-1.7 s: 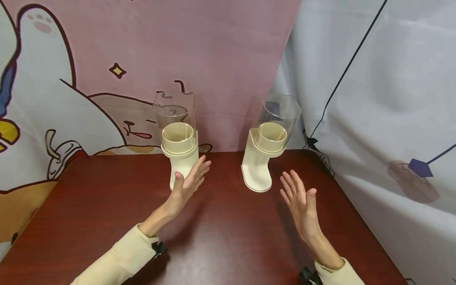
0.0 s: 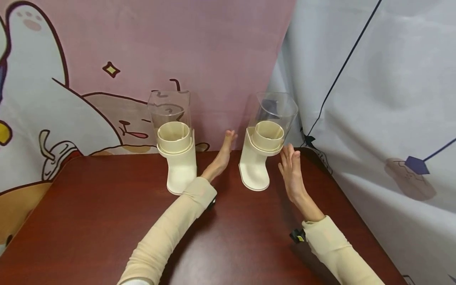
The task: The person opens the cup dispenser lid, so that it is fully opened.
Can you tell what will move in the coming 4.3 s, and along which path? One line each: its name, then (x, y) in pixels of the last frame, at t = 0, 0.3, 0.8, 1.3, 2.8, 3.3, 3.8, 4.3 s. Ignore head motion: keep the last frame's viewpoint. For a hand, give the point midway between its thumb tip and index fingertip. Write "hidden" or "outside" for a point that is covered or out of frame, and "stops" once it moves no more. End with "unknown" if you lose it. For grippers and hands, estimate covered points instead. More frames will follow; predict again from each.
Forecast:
cream cup dispenser stand: (259, 155) (259, 155) (261, 155) (260, 156) (268, 160) (265, 160) (263, 166) (254, 179)
clear plastic dispenser lid: (273, 119) (273, 119) (274, 120) (273, 120) (279, 128) (278, 128) (278, 133) (267, 144)
left hand: (236, 132) (247, 134) (247, 138) (242, 134) (259, 157) (266, 150) (263, 159) (251, 172)
right hand: (300, 147) (296, 146) (295, 142) (301, 150) (305, 139) (300, 118) (296, 129) (286, 140)

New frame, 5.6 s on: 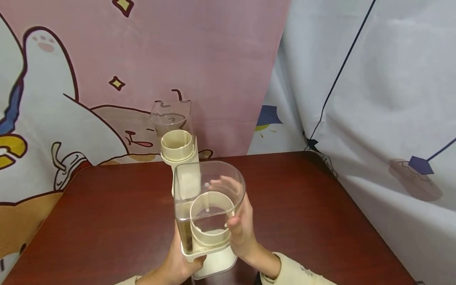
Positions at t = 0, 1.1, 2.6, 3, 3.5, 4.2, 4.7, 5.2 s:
clear plastic dispenser lid: (209, 203) (214, 204) (217, 203) (217, 204) (220, 207) (218, 205) (221, 204) (222, 204)

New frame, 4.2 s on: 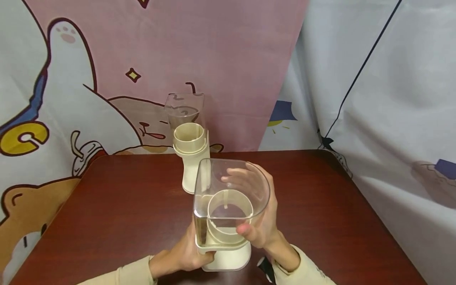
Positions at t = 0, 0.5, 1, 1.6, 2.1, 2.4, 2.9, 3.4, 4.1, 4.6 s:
clear plastic dispenser lid: (230, 199) (232, 197) (232, 198) (234, 197) (233, 200) (238, 198) (246, 186) (291, 146) (345, 124) (337, 136)
right hand: (251, 191) (253, 187) (254, 192) (254, 187) (256, 194) (258, 196) (274, 169) (337, 138) (377, 109) (359, 124)

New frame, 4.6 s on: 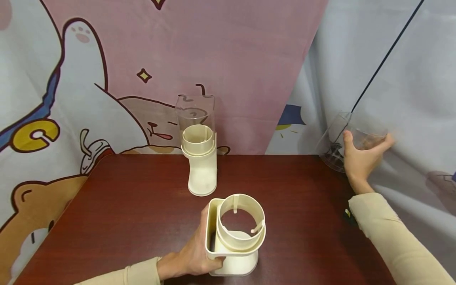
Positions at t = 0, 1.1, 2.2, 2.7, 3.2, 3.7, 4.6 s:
clear plastic dispenser lid: (351, 142) (319, 163) stops
left hand: (225, 231) (225, 230) (226, 231) (225, 231) (227, 230) (229, 232) (232, 225)
right hand: (371, 130) (329, 157) (332, 178) (300, 196) (275, 203) (255, 210) (258, 211)

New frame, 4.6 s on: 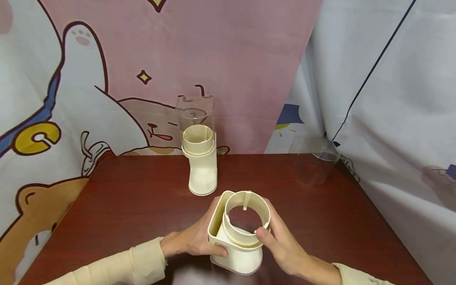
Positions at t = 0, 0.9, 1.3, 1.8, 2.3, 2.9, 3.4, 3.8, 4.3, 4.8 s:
cream cup dispenser stand: (240, 233) (244, 232) (246, 228) (241, 219) (242, 217) (252, 223) (271, 194) (279, 166) (280, 154) (279, 154)
left hand: (233, 223) (221, 221) (224, 202) (234, 173) (236, 169) (243, 179) (265, 155) (276, 132) unknown
right hand: (258, 208) (243, 180) (252, 179) (260, 180) (265, 175) (275, 183) (289, 159) (298, 135) (298, 125) (300, 126)

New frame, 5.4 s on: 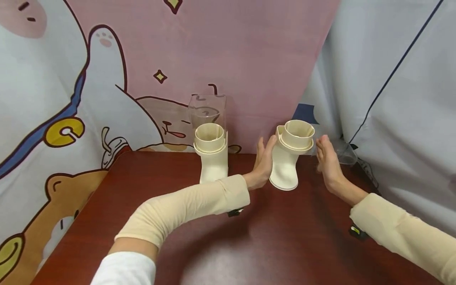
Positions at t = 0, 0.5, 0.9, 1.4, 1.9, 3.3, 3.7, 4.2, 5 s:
cream cup dispenser with clear lid: (210, 143) (210, 143) (210, 143) (210, 143) (210, 143) (210, 145) (211, 152) (211, 154) (215, 156)
left hand: (273, 136) (253, 159) (220, 171) (183, 172) (172, 157) (198, 123) (194, 140) (184, 139) (197, 139)
right hand: (330, 136) (336, 161) (339, 177) (311, 173) (264, 151) (233, 119) (236, 120) (242, 125) (236, 141)

